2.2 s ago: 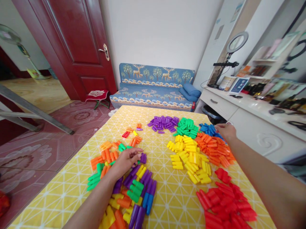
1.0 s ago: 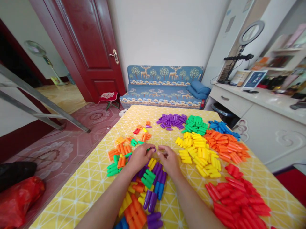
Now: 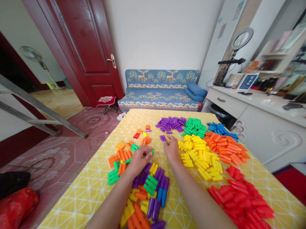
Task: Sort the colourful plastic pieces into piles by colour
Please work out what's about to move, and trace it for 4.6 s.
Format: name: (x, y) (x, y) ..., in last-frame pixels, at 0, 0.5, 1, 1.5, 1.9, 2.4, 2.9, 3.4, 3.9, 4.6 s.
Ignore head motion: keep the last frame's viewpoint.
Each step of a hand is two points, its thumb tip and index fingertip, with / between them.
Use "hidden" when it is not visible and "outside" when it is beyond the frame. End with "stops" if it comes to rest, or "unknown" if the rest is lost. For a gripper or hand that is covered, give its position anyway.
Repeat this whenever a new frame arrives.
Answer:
thin purple plastic piece: (148, 130) (148, 130) (148, 130) (159, 128) hidden hidden hidden hidden hidden hidden
single green plastic piece: (153, 152) (152, 151) (150, 150) (151, 150) (151, 150) (151, 156) (154, 177) stops
left hand: (153, 153)/(154, 151) (153, 153)/(154, 150) (152, 153)/(154, 150) (152, 153)/(154, 151) (152, 153)/(154, 151) (152, 153)/(153, 154) (152, 152)/(151, 153) (147, 162)/(152, 158) (150, 155)/(150, 151) (154, 167)/(155, 161)
right hand: (165, 142)/(164, 138) (158, 142)/(159, 135) (152, 136)/(146, 133) (158, 134)/(157, 129) (152, 136)/(148, 125) (147, 144)/(144, 135) (160, 164)/(159, 155) (162, 161)/(157, 156) (158, 161)/(155, 156) (166, 156)/(166, 153)

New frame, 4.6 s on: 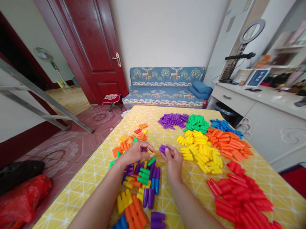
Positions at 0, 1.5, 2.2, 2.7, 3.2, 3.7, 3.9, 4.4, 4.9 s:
purple plastic piece: hidden (153, 145) (156, 149) (156, 149) (156, 149) (158, 146) (158, 146) (155, 140) (160, 115)
left hand: (154, 157)/(155, 153) (157, 148)/(157, 149) (160, 151)/(160, 153) (159, 151)/(159, 153) (157, 152)/(161, 151) (158, 151)/(158, 153) (159, 149)/(159, 149) (156, 141)/(154, 139) (162, 117)/(161, 117)
right hand: (166, 148)/(166, 146) (161, 152)/(161, 146) (159, 152)/(159, 149) (160, 152)/(160, 149) (160, 152)/(160, 149) (162, 150)/(161, 147) (162, 149)/(161, 147) (165, 147)/(166, 144) (167, 148)/(167, 144)

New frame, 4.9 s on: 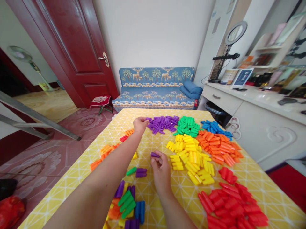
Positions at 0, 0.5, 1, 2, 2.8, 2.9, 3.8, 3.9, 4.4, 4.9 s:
purple plastic piece: (155, 155) (154, 155) (155, 152) (147, 122) hidden hidden hidden hidden hidden hidden
purple plastic piece: (141, 172) (141, 172) (141, 172) (141, 172) (141, 172) (141, 172) hidden hidden hidden (148, 178)
left hand: (150, 121)/(149, 121) (150, 124)/(152, 122) (153, 143)/(155, 141) (148, 120)/(147, 120) (110, 164)/(114, 153) (100, 168)/(101, 155) (115, 144)/(119, 137) (115, 136)/(116, 131) (125, 144)/(128, 135) outside
right hand: (154, 159)/(155, 153) (153, 159)/(154, 152) (159, 155)/(161, 151) (158, 156)/(159, 151) (153, 157)/(154, 153) (151, 157)/(152, 153) (141, 165)/(143, 153) (141, 165)/(143, 153) (143, 164)/(145, 153) (140, 195)/(148, 167)

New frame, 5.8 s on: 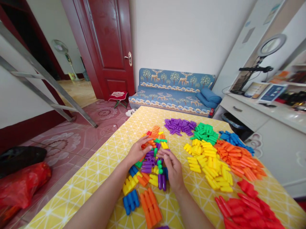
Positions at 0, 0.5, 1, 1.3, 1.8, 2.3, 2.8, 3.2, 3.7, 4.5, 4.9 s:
purple plastic piece: (165, 161) (164, 156) (169, 147) (161, 139) (162, 146) (178, 142) (174, 142) (171, 144) (185, 132) (184, 123) hidden
left hand: (152, 147)/(154, 139) (145, 145)/(147, 143) (146, 146)/(147, 147) stops
right hand: (165, 156)/(161, 151) (164, 158)/(163, 152) (170, 147)/(168, 145) (162, 142)/(160, 139) (160, 148)/(160, 145) (174, 141)/(173, 140) (174, 144)/(173, 138) (171, 144)/(169, 140) (183, 128)/(182, 129) (185, 120)/(185, 120) (178, 122)/(178, 119)

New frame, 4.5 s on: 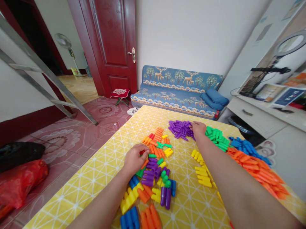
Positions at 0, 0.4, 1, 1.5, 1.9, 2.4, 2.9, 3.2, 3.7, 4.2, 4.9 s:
yellow plastic piece: (168, 152) (168, 152) (168, 152) (168, 152) (167, 158) (166, 182) (168, 179) (169, 178) (170, 176) (197, 156) hidden
yellow plastic piece: (156, 195) (156, 195) (156, 195) (156, 195) (156, 195) (156, 195) (155, 195) (150, 199) (141, 183) stops
green three-prong plastic piece: (166, 179) (166, 179) (164, 175) (161, 182) (175, 177) stops
right hand: (192, 123)/(192, 123) (186, 126)/(186, 123) (165, 182)/(164, 170) (164, 165)/(162, 165) (168, 161)/(165, 154) (168, 190)/(163, 188) (161, 198)/(157, 190) (158, 203)/(153, 186) (168, 170)/(166, 171) (202, 160)/(200, 156) (188, 161)/(185, 158)

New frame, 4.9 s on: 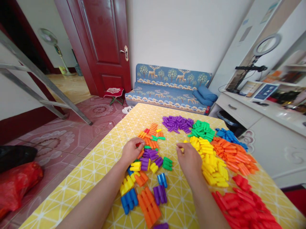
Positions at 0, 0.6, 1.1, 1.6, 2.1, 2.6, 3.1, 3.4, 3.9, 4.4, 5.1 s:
yellow plastic piece: (136, 166) (136, 167) (184, 145) (186, 148) hidden hidden hidden hidden hidden hidden hidden
yellow three-prong plastic piece: (127, 185) (127, 185) (127, 185) (127, 185) (125, 190) (125, 201) stops
blue two-prong plastic piece: (131, 169) (131, 169) (131, 169) (131, 169) (131, 170) (131, 170) (131, 170) (145, 153) (139, 150) (141, 150) (142, 157)
yellow two-prong plastic piece: hidden hidden (135, 175) (135, 175) (136, 175) (136, 174) (136, 174) (150, 156) (152, 151) (149, 151) (149, 148)
orange two-prong plastic piece: (141, 179) (141, 179) (141, 179) (141, 179) hidden hidden hidden hidden (156, 160) (153, 161) (146, 181)
left hand: (143, 143)/(145, 145) (143, 143)/(145, 144) (144, 143)/(145, 144) (144, 143)/(145, 144) (144, 143)/(145, 144) (144, 144)/(145, 143) (143, 141)/(145, 143) (147, 146)/(150, 145) (149, 149)/(146, 155) (150, 151)/(149, 153) (149, 149)/(148, 150)
right hand: (178, 149)/(176, 146) (136, 170)/(134, 168) (186, 145)/(187, 143) (183, 148)/(183, 146) (131, 188)/(125, 189) (125, 204)/(122, 197) (135, 174)/(136, 169) (153, 151)/(151, 151) (159, 148)/(155, 146) (156, 150)/(154, 147) (152, 152)/(154, 148)

